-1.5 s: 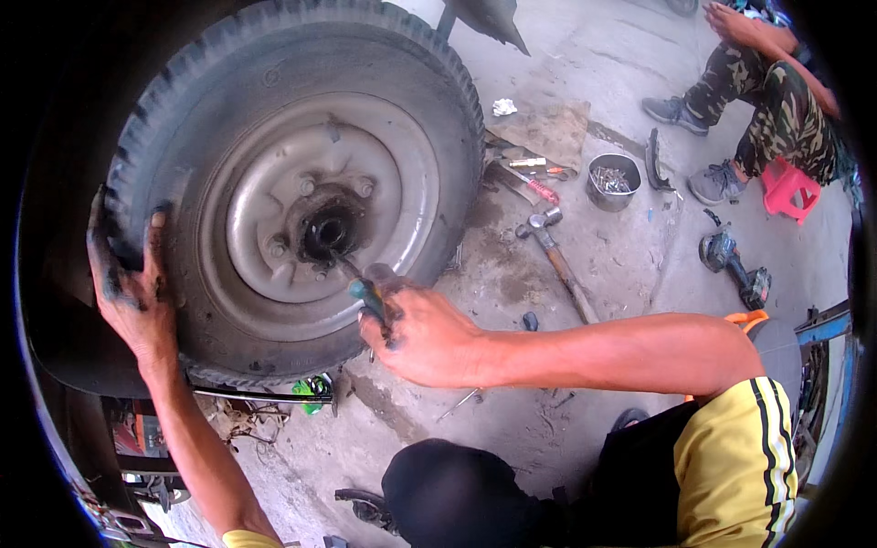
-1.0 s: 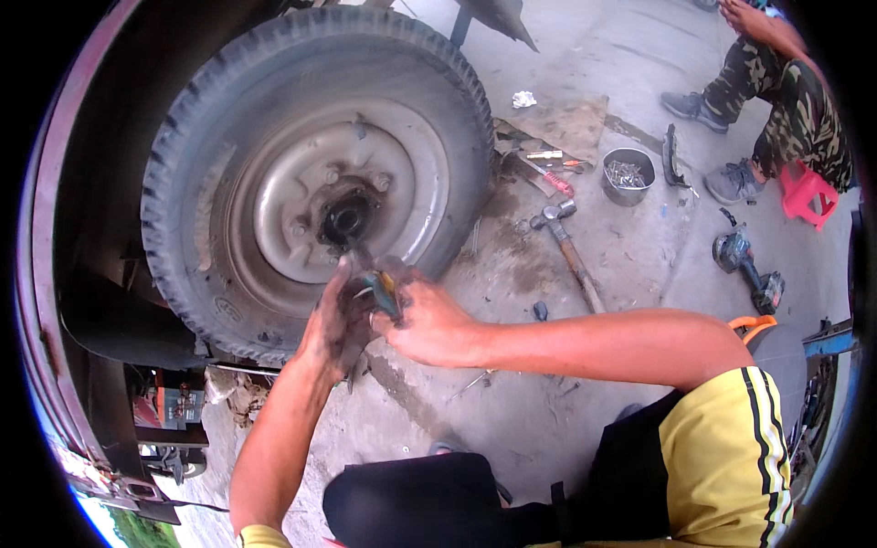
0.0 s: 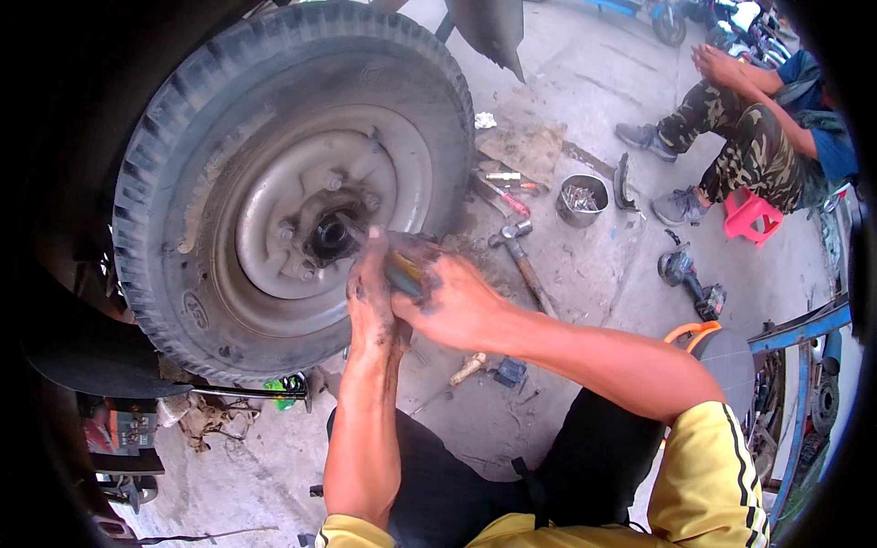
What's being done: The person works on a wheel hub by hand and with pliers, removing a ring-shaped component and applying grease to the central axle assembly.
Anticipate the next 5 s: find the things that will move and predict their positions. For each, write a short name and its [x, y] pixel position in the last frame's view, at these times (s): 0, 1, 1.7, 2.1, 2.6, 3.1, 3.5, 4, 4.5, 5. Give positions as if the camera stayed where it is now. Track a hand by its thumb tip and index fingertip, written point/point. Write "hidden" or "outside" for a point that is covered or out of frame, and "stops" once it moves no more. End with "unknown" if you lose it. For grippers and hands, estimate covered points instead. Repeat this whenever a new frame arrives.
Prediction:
wheel with black tire and grey steel rim: [312, 208] [320, 208] [307, 203] [300, 214] [323, 208] [300, 207] [300, 209] [306, 208] [310, 208] [293, 212]
long-nose pliers with green and yellow handles: [395, 266] [392, 254] [395, 274] [387, 281] [377, 259] [378, 264] [379, 254] [382, 254] [382, 260] [387, 255]
left hand: [371, 229]/[403, 240] [216, 288]/[153, 256] [189, 265]/[112, 250] [172, 223]/[119, 185] [317, 72]/[330, 1] [221, 341]/[145, 343] [203, 325]/[132, 331] [178, 255]/[114, 238] [197, 242]/[120, 213] [224, 363]/[162, 369]
right hand: [392, 294]/[395, 254] [392, 282]/[409, 286] [395, 304]/[388, 263] [393, 309]/[387, 269] [377, 284]/[385, 288] [387, 291]/[384, 259] [384, 282]/[397, 288] [392, 281]/[386, 254] [385, 291]/[401, 297] [397, 293]/[393, 255]

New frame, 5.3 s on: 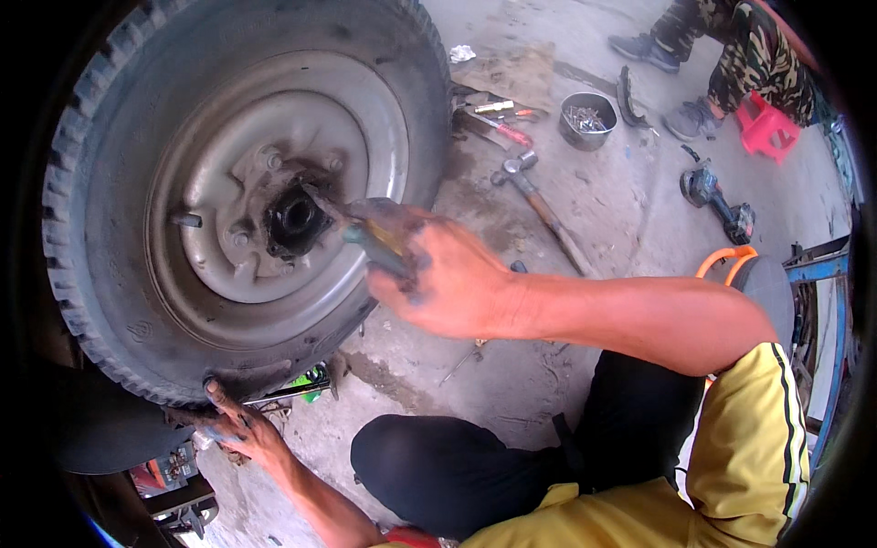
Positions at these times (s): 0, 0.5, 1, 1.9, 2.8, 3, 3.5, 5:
wheel with black tire and grey steel rim: [270, 199] [270, 197] [270, 195] [283, 187] [313, 169] [268, 197] [307, 180] [281, 190]
long-nose pliers with green and yellow handles: [362, 233] [366, 234] [361, 230] [366, 230] [368, 260] [351, 254] [329, 261] [312, 266]
left hand: [208, 383]/[167, 399] [245, 384]/[182, 405] [247, 388]/[194, 406] [144, 302]/[72, 299] [243, 264]/[143, 221] [183, 320]/[88, 341] [162, 107]/[163, 16] [119, 255]/[52, 251]
right hand: [388, 275]/[367, 226] [378, 271]/[394, 246] [381, 273]/[396, 252] [391, 264]/[378, 234] [371, 275]/[358, 261] [371, 284]/[345, 268] [357, 288]/[338, 258] [325, 298]/[313, 257]

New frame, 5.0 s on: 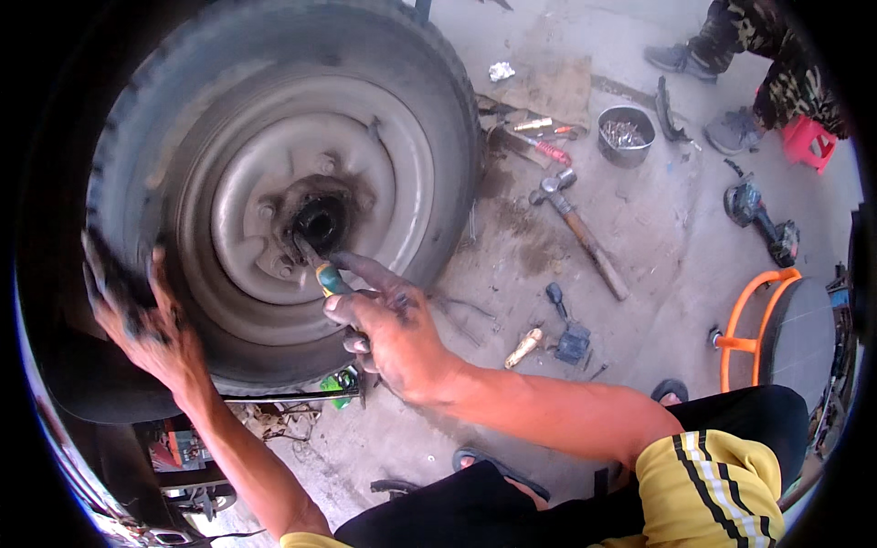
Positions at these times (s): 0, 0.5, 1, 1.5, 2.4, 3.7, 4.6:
long-nose pliers with green and yellow handles: [326, 274] [413, 264] [405, 257] [390, 240] [387, 234] [380, 255] [335, 305]
left hand: [153, 249]/[92, 239] [157, 271]/[95, 269] [172, 320]/[107, 323] [169, 311]/[104, 314] [198, 323]/[116, 334] [193, 306]/[116, 303] [181, 313]/[112, 304]
right hand: [333, 304]/[332, 267] [405, 294]/[407, 249] [398, 284]/[401, 255] [410, 275]/[421, 257] [427, 269]/[398, 226] [401, 290]/[383, 267] [316, 320]/[316, 291]

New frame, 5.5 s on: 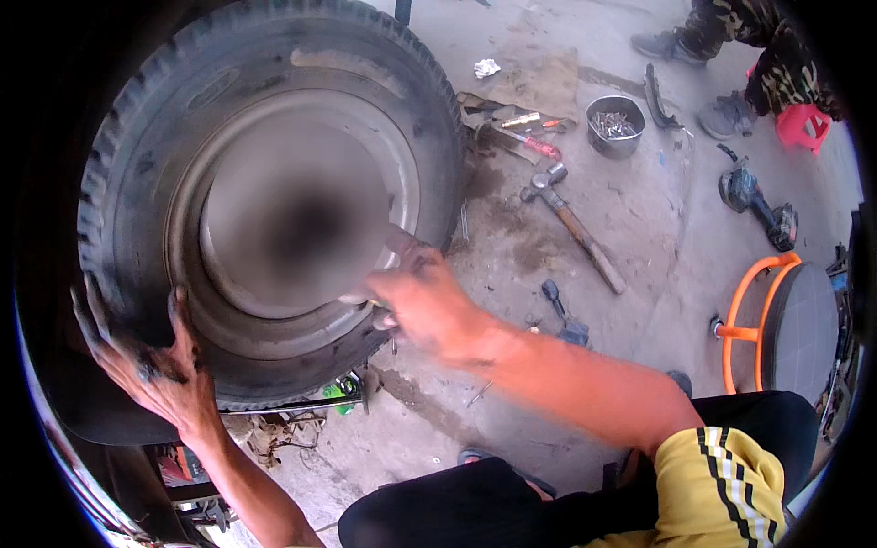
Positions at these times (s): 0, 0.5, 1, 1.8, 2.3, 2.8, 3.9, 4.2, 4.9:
long-nose pliers with green and yellow handles: [373, 293] [396, 258] [357, 249] [436, 233] [422, 254] [396, 252] [362, 237] [377, 233] [407, 247]
left hand: [166, 283]/[91, 270] [154, 265]/[81, 248] [158, 273]/[83, 266] [151, 372]/[148, 349] [223, 388]/[228, 354] [238, 393]/[242, 362] [237, 390]/[243, 359] [238, 394]/[240, 363] [281, 377]/[285, 349]
right hand: [349, 290]/[347, 255] [380, 282]/[377, 252] [371, 278]/[396, 266] [445, 264]/[434, 223] [433, 285]/[425, 246] [400, 280]/[404, 255] [376, 272]/[391, 258] [399, 274]/[395, 249] [419, 267]/[419, 233]

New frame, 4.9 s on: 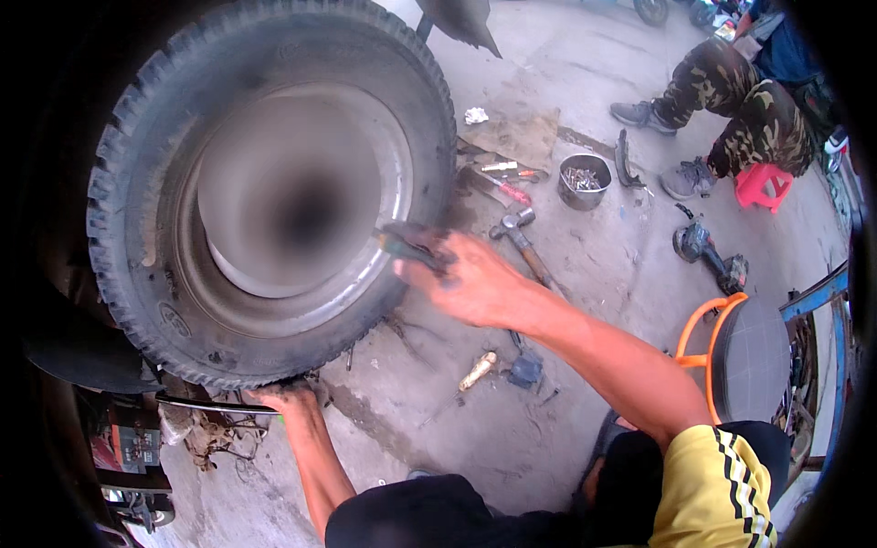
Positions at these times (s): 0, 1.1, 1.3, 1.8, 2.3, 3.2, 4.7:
long-nose pliers with green and yellow handles: [397, 245] [353, 228] [372, 226] [437, 235] [527, 297] [512, 312] [524, 328]
thin dark greasy ring: hidden hidden hidden hidden hidden [301, 401] [281, 419]
left hand: [235, 368]/[243, 342] [152, 372]/[155, 347] [143, 363]/[150, 339] [182, 370]/[187, 345] [296, 380]/[287, 367] [299, 421]/[291, 418] [293, 418]/[275, 412]
right hand: [408, 263]/[409, 237] [402, 267]/[390, 247] [393, 265]/[387, 254] [480, 267]/[484, 252] [545, 316]/[531, 275] [524, 324]/[530, 314] [537, 335]/[543, 328]

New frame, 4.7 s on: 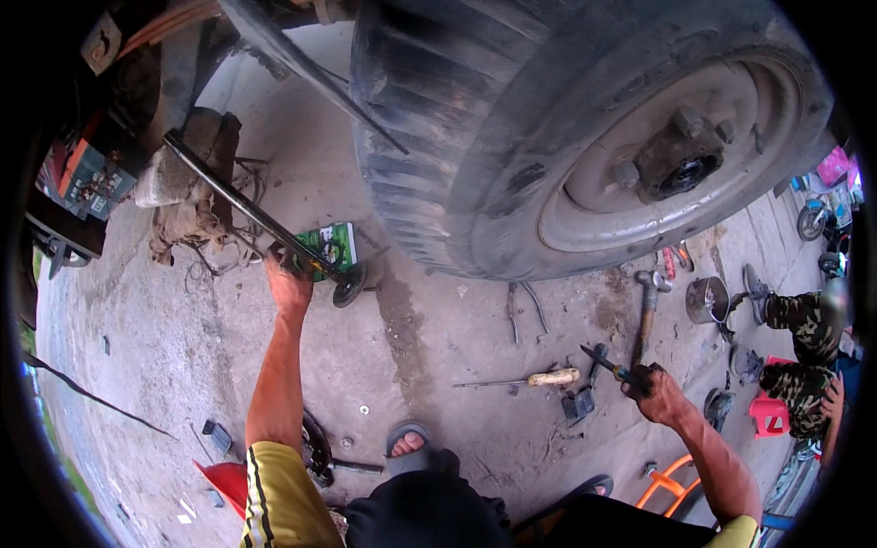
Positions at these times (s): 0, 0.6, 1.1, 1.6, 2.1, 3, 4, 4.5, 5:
long-nose pliers with green and yellow handles: [619, 373] [603, 369] [613, 372] [621, 379] [621, 382] [671, 387] [726, 223] [705, 214] [712, 214]
thin dark greasy ring: [296, 258] [313, 250] [302, 243] [306, 246] [302, 251] [446, 292] hidden hidden hidden
left hand: [309, 266]/[295, 246] [318, 260]/[313, 243] [304, 253]/[298, 232] [309, 247]/[308, 237] [307, 257]/[305, 251] [427, 313]/[419, 298] unknown
right hand: [628, 388]/[630, 385] [611, 388]/[621, 389] [618, 390]/[629, 394] [626, 397]/[633, 400] [630, 400]/[637, 398] [642, 376]/[634, 372] [726, 256]/[705, 236] [707, 241]/[693, 231] [717, 238]/[693, 224]

